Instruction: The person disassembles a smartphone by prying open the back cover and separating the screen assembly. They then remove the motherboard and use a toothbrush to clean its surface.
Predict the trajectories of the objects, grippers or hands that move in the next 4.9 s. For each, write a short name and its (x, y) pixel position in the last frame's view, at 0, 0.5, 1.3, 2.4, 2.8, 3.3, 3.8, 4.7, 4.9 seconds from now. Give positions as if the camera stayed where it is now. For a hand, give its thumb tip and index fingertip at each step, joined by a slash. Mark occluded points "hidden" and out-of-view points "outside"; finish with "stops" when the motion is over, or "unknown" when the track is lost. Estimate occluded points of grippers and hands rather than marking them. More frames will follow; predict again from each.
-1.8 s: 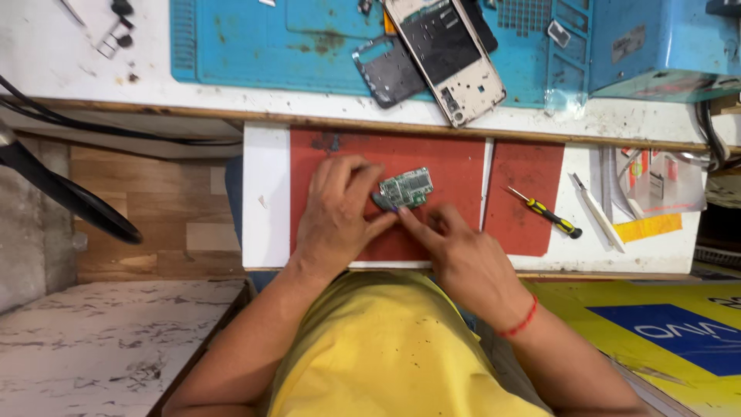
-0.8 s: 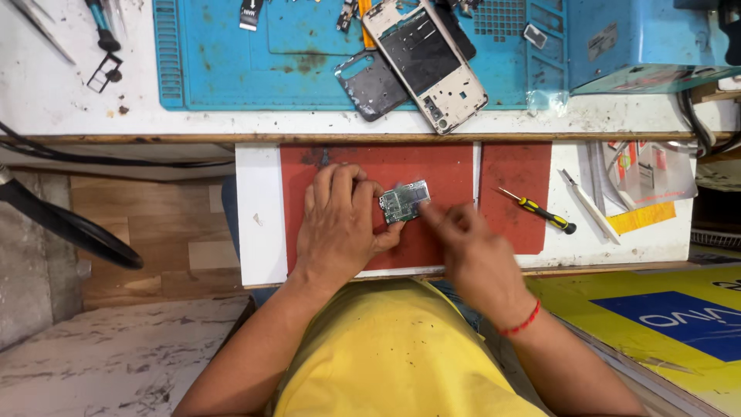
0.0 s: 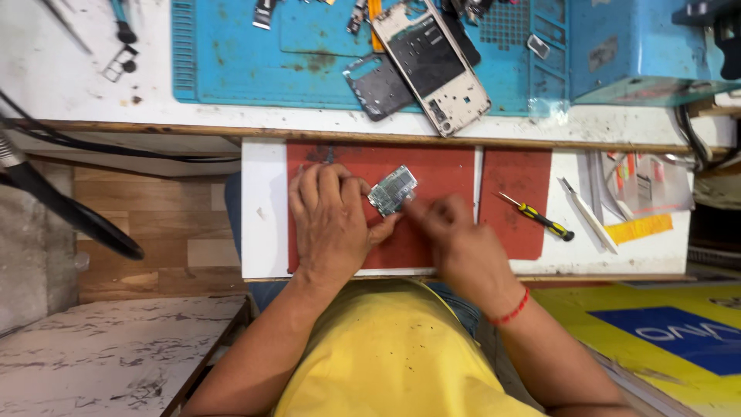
purple toothbrush: (403, 199) (388, 205) (416, 175) (412, 187) (385, 211) (395, 193) (396, 178) (388, 193) (378, 204)
left hand: (389, 220)/(360, 191) (383, 222)/(360, 195) (387, 222)/(363, 195) (381, 221)/(364, 191) (379, 221)/(364, 192) (377, 222)/(362, 193) (370, 224)/(358, 193) stops
right hand: (440, 237)/(409, 201) (437, 228)/(407, 193) (446, 229)/(418, 192) (445, 235)/(415, 198) (434, 239)/(407, 199) (433, 236)/(406, 195) (424, 234)/(397, 195) stops

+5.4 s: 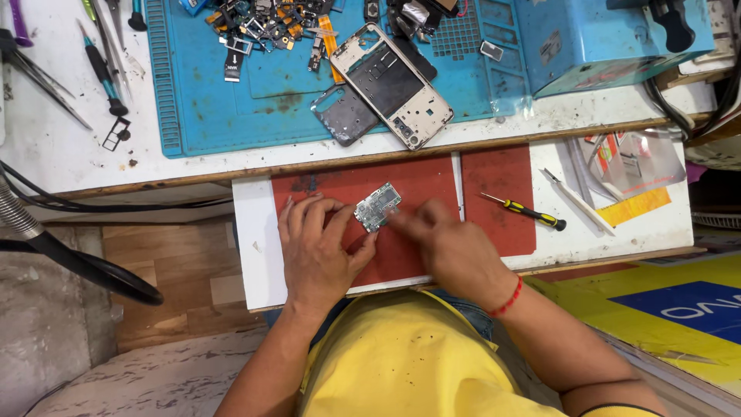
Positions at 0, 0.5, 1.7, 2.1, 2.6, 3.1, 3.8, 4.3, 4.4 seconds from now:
purple toothbrush: (383, 213) (390, 189) (404, 208) (407, 188) (404, 190) (383, 216) (384, 216) (384, 214) (399, 187)
left hand: (370, 239)/(352, 209) (372, 236)/(354, 208) (383, 232)/(362, 210) stops
right hand: (431, 240)/(390, 211) (436, 236)/(398, 204) (451, 244)/(412, 208) (447, 233)/(412, 202) (452, 235)/(416, 200) (433, 235)/(399, 207) (437, 237)/(400, 207) (435, 234)/(399, 205) (438, 231)/(404, 203)

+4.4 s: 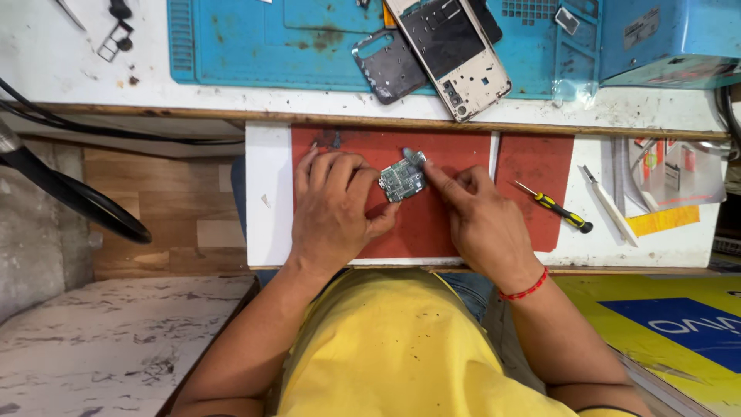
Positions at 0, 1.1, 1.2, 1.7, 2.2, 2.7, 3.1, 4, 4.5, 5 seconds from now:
purple toothbrush: (417, 160) (414, 176) (411, 184) (397, 197) (398, 192) (397, 182) (403, 183) (415, 152) (399, 177) (398, 187)
left hand: (392, 206)/(373, 178) (389, 204)/(370, 178) (388, 205)/(370, 176) (388, 208)/(368, 164) (391, 206)/(375, 173) stops
right hand: (449, 212)/(420, 177) (457, 219)/(421, 182) (457, 222)/(422, 183) (447, 231)/(410, 191) (452, 223)/(418, 183) (447, 213)/(416, 175) (451, 224)/(418, 183) (445, 208)/(416, 173) (448, 212)/(415, 177) (452, 213)/(420, 177)

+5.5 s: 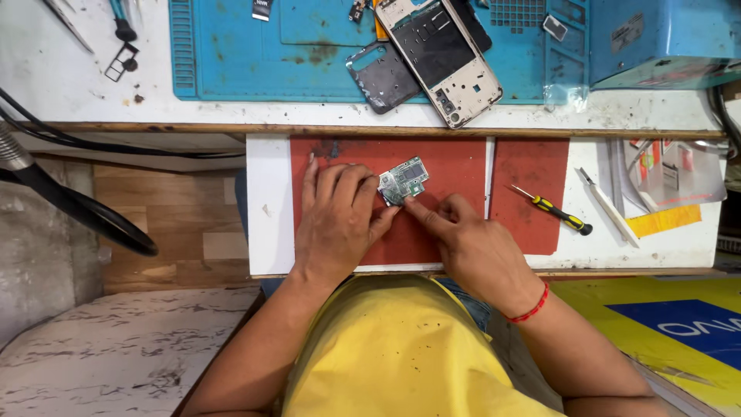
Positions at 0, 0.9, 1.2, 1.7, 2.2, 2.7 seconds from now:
green phone motherboard: (403, 181) (403, 182) (413, 167) (411, 176) (409, 184) (406, 185)
purple toothbrush: (397, 197) (412, 171) (394, 197) (428, 159) (433, 163) (424, 168)
left hand: (392, 210)/(373, 180) (394, 213)/(375, 179) (393, 210)/(376, 179) (409, 199)/(388, 166) (405, 205)/(381, 176) (403, 209)/(379, 179)
right hand: (453, 222)/(418, 185) (451, 213)/(419, 179) (444, 231)/(412, 192) (458, 215)/(431, 177) stops

